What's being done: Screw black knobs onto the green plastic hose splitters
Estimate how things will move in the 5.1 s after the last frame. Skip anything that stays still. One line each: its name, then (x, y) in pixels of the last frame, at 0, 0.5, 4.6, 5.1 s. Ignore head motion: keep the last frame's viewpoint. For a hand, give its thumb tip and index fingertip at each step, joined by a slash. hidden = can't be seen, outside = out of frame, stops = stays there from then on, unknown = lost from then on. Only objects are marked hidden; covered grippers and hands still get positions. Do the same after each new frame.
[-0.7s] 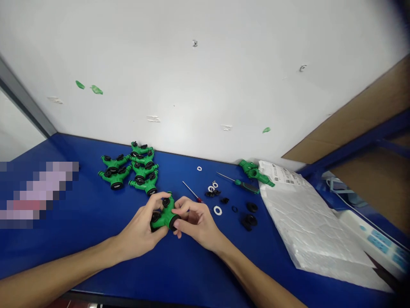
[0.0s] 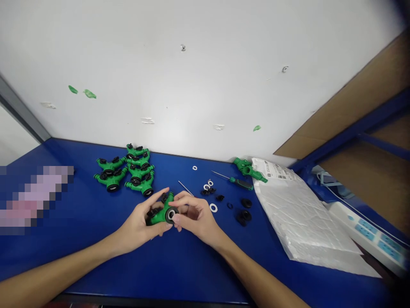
green hose splitter: (162, 211) (166, 198) (118, 204) (118, 204)
left hand: (171, 222)/(169, 190) (162, 202)/(159, 190) unknown
right hand: (173, 220)/(169, 209) (171, 213)/(175, 197) (214, 184)/(214, 191) (223, 179)/(222, 185)

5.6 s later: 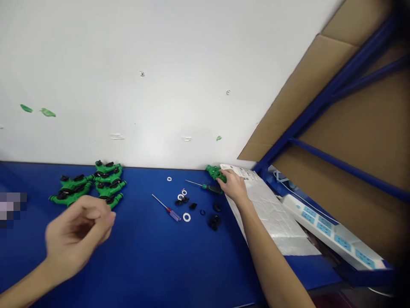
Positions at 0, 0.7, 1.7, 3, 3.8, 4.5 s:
green hose splitter: (220, 176) (138, 231) (128, 228) (130, 234) (130, 240) (130, 247)
large white washer: (180, 197) (180, 197) (187, 193) (153, 222) (147, 232) (146, 243)
left hand: (104, 227)/(102, 223) (141, 225)/(142, 232) (138, 218)/(138, 232) (137, 225)/(145, 233) (139, 230)/(144, 242) (140, 238)/(150, 249)
right hand: (218, 177)/(217, 172) (153, 239)/(152, 217) (185, 192)/(187, 193) (156, 222)/(156, 219) (148, 234)/(146, 220) (143, 246)/(144, 236)

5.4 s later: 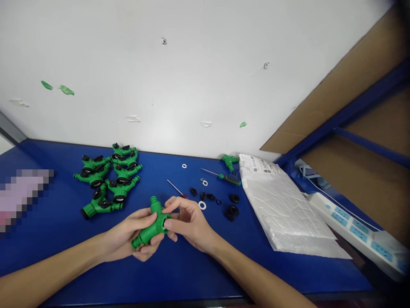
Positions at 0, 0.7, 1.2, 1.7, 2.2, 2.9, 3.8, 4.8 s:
green hose splitter: (153, 225) (153, 226) (152, 226) (147, 216) (146, 214) (147, 211) (147, 210) (148, 215)
black threaded adapter ring: (233, 211) (233, 211) (233, 211) (233, 211) (165, 211) (158, 209) (157, 208) hidden
left hand: (160, 213)/(165, 225) (163, 214)/(164, 222) (161, 212)/(161, 227) (155, 200)/(159, 207) (153, 197)/(157, 208) (155, 196)/(153, 209) (155, 195)/(154, 205) (159, 215)/(156, 220)
right hand: (164, 227)/(166, 216) (154, 234)/(172, 224) (158, 239)/(169, 225) (239, 213)/(228, 201) (167, 222)/(160, 205) (158, 217)/(158, 188) (157, 214)/(160, 208) (162, 216)/(166, 231)

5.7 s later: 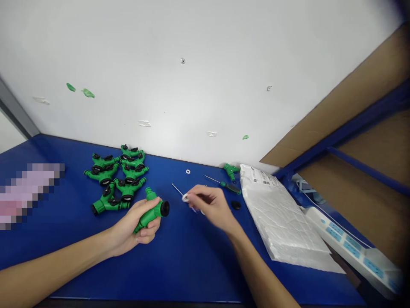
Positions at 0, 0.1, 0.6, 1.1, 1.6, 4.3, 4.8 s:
green hose splitter: (152, 210) (152, 214) (153, 218) (155, 228) (155, 229) (151, 214) (151, 212)
black threaded adapter ring: (165, 208) (165, 210) (165, 215) (168, 230) (168, 232) (164, 214) (164, 213)
small white washer: (186, 198) (169, 210) (167, 215) (169, 231) hidden (163, 214) (163, 213)
left hand: (163, 196)/(155, 215) (163, 197)/(152, 222) (164, 202)/(161, 222) (168, 211)/(162, 244) (170, 213)/(163, 235) (161, 200)/(162, 207) (161, 197)/(161, 208)
right hand: (188, 194)/(185, 199) (172, 208)/(168, 214) (164, 212)/(163, 209) (170, 233)/(170, 221) (169, 236)/(172, 224) unknown

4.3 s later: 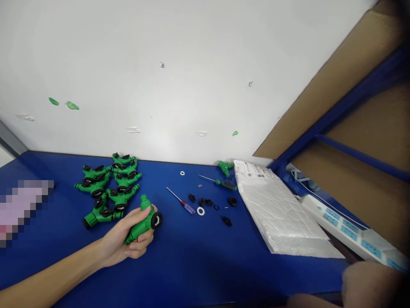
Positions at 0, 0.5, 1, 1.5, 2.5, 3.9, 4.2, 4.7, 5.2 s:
green hose splitter: (144, 222) (144, 220) (145, 219) (151, 216) (145, 225) (144, 216) (144, 215) (149, 215) (150, 217)
black threaded adapter ring: (157, 221) (157, 219) (158, 218) (165, 210) (157, 224) (134, 231) (135, 229) (144, 230) (151, 231)
black knob: (192, 198) (192, 198) (192, 198) (192, 198) (192, 198) (192, 198) (192, 198) (182, 195) (158, 211)
left hand: (153, 206)/(156, 214) (153, 204)/(155, 214) (152, 202)/(156, 213) (153, 202)/(161, 209) (154, 205)/(156, 220) (150, 204)/(147, 202) (152, 202)/(148, 204) (145, 196)/(152, 204) (149, 200)/(156, 206)

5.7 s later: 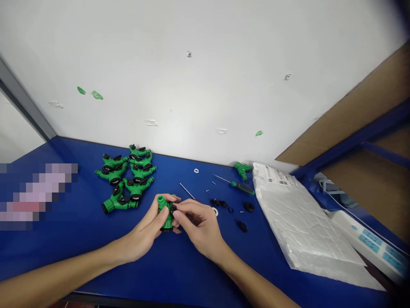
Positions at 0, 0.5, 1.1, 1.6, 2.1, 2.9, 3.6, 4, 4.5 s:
black threaded adapter ring: (167, 229) (168, 233) (165, 233) (164, 239) (165, 237) hidden hidden (173, 238) hidden
left hand: (167, 205)/(175, 201) (170, 207)/(179, 201) (170, 204)/(178, 202) (174, 206)/(181, 202) (173, 207)/(181, 208) (174, 213)/(182, 200) (172, 217)/(179, 211) (176, 221)/(180, 207) (178, 217)/(180, 210)
right hand: (174, 213)/(170, 215) (173, 218)/(174, 220) (178, 215)/(172, 214) (181, 220)/(171, 220) (177, 221)/(172, 212) (175, 220)/(174, 210) (174, 223)/(169, 216) (178, 218)/(178, 221) (176, 217)/(172, 223)

